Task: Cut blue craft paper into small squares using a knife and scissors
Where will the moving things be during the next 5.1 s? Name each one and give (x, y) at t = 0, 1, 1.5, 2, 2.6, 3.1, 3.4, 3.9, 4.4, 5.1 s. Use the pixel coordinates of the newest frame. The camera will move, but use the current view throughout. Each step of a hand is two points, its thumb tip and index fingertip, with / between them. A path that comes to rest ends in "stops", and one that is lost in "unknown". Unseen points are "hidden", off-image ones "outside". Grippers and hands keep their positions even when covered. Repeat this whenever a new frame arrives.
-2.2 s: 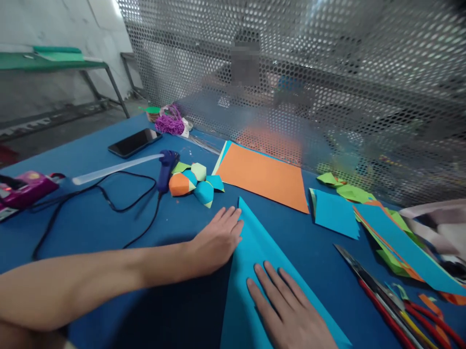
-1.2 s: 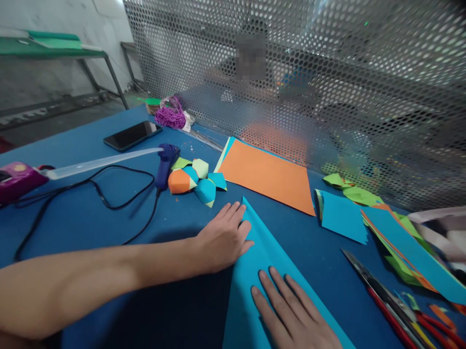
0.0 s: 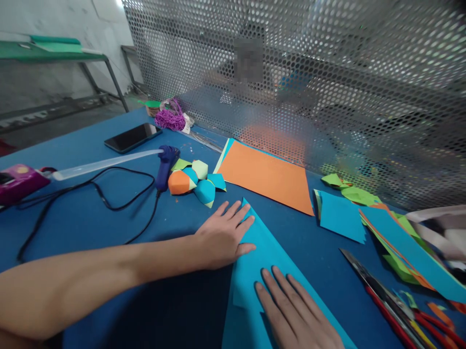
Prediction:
large folded blue paper sheet: (268, 289) (267, 290) (267, 290) (267, 291) (266, 291) (265, 291) (265, 291) (265, 293) (272, 319) (274, 322)
left hand: (254, 248)/(252, 219) (237, 227)/(242, 220) (242, 230)/(246, 220) (253, 231)/(251, 209) (251, 231)/(248, 207) (251, 231)/(248, 208) (251, 230)/(248, 207) (249, 224)/(247, 206) (242, 220)/(247, 207) (248, 230)/(249, 207)
right hand: (260, 338)/(250, 286) (286, 309)/(274, 275) (284, 308)/(263, 277) (280, 316)/(258, 283) (273, 336)/(256, 285) (271, 330)/(254, 288) (266, 332)/(254, 287) (271, 325)/(253, 291) (275, 315)/(255, 293) (271, 317)/(255, 297)

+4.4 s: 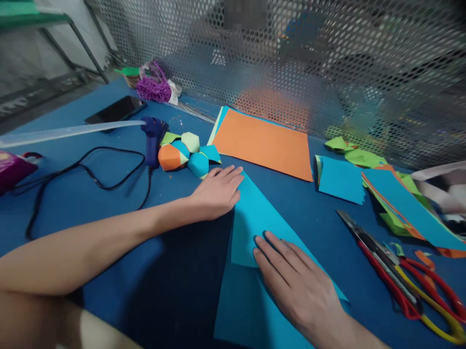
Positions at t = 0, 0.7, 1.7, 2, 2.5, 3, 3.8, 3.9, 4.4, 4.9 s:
large folded blue paper sheet: (266, 271) (267, 274) (270, 273) (270, 274) (269, 273) (269, 276) (270, 285) stops
left hand: (237, 191)/(243, 179) (243, 200)/(244, 179) (242, 229)/(245, 178) unknown
right hand: (268, 268)/(250, 253) (264, 271)/(250, 256) (265, 272)/(246, 258) (264, 273)/(246, 258) (264, 275)/(246, 259) (255, 270)/(246, 253) (257, 255)/(273, 212) (262, 259)/(283, 209) (216, 236)/(230, 191) (246, 228)/(263, 195)

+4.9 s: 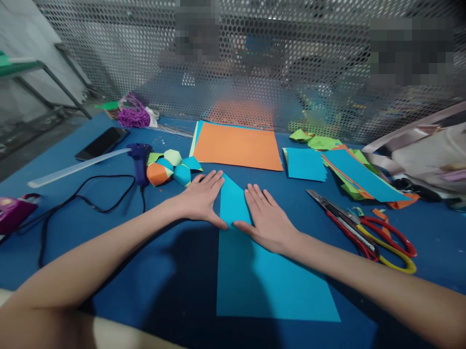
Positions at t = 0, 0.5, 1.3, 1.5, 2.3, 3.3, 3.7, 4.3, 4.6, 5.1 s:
large folded blue paper sheet: (259, 264) (260, 263) (255, 254) (254, 252) (254, 247) (259, 252) (259, 255) (258, 253) (264, 260) (264, 263)
left hand: (227, 228)/(225, 181) (226, 224)/(225, 178) (230, 227)/(228, 189) (230, 228)/(229, 190) (229, 229)/(227, 194) (226, 226)/(227, 191) (226, 224)/(225, 189) (225, 226)/(228, 189) (224, 226)/(227, 190) (248, 224)/(246, 197)
right hand: (233, 221)/(244, 191) (206, 211)/(216, 177) (213, 206)/(219, 178) (215, 210)/(215, 180) (230, 172)/(222, 162) (272, 240)/(268, 196) (237, 250)/(243, 209) (271, 277)/(274, 218) (235, 260)/(231, 224) (236, 265)/(232, 226)

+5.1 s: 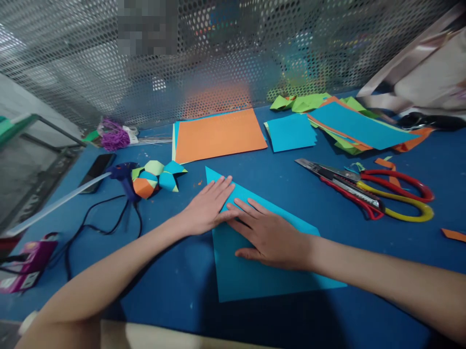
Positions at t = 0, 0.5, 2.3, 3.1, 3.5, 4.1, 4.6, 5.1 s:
large folded blue paper sheet: (261, 247) (258, 247) (292, 152) (249, 253) (245, 252) (222, 230) (214, 209) (194, 149)
left hand: (237, 214)/(235, 187) (226, 207)/(230, 184) (212, 224)/(214, 201) (206, 243)/(217, 248) (203, 271)/(221, 253) (186, 264)/(190, 258) (169, 241)/(170, 247) (140, 192)/(139, 196)
right hand: (233, 256)/(224, 219) (238, 240)/(229, 211) (321, 227)/(287, 226) (295, 240)/(275, 234) (288, 251)/(275, 248) (266, 233)/(266, 237) (255, 211)/(255, 214) (272, 177)/(276, 167)

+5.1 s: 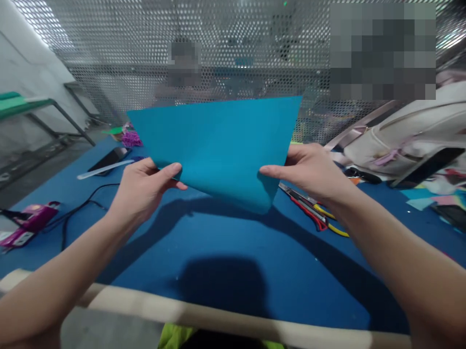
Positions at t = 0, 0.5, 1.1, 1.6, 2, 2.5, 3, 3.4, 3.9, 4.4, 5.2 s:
large folded blue paper sheet: (222, 147) (239, 212) (245, 227) (246, 215) (247, 211) stops
left hand: (185, 164)/(180, 168) (191, 212)/(200, 209) (192, 229)/(204, 233) (203, 224)/(198, 233) (205, 215)/(188, 222) (205, 215)/(190, 221) (203, 215)/(194, 220) (202, 217)/(194, 221) (203, 217)/(199, 219) stops
right hand: (257, 168)/(261, 167) (277, 209)/(263, 211) (271, 242)/(261, 236) (268, 235)/(279, 248) (266, 226)/(284, 240) (267, 226)/(281, 238) (266, 227)/(281, 238) (266, 227)/(279, 238) (266, 227)/(280, 237) (268, 224)/(278, 234) (266, 226)/(272, 232)

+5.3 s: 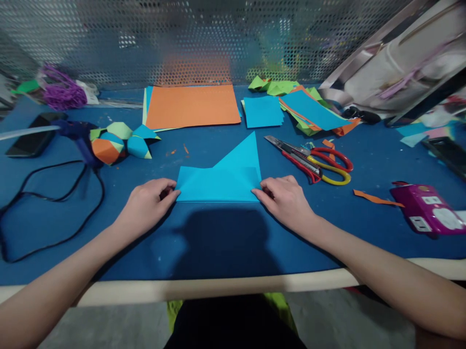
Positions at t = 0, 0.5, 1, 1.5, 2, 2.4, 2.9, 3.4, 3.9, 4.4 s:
left hand: (178, 191)/(176, 191) (178, 193)/(178, 190) (177, 192)/(179, 184) (178, 193)/(179, 181) (178, 194)/(182, 194) (184, 204)/(203, 207) (189, 206)/(205, 199) (191, 208)/(211, 201) (191, 209)/(211, 202) (205, 219)/(212, 201)
right hand: (253, 190)/(259, 194) (252, 193)/(258, 192) (252, 194)/(255, 182) (253, 193)/(255, 175) (254, 192)/(255, 173) (255, 191)/(253, 174) (257, 190)/(253, 174) (275, 181)/(271, 164) (252, 202)/(246, 201) (255, 203)/(241, 200)

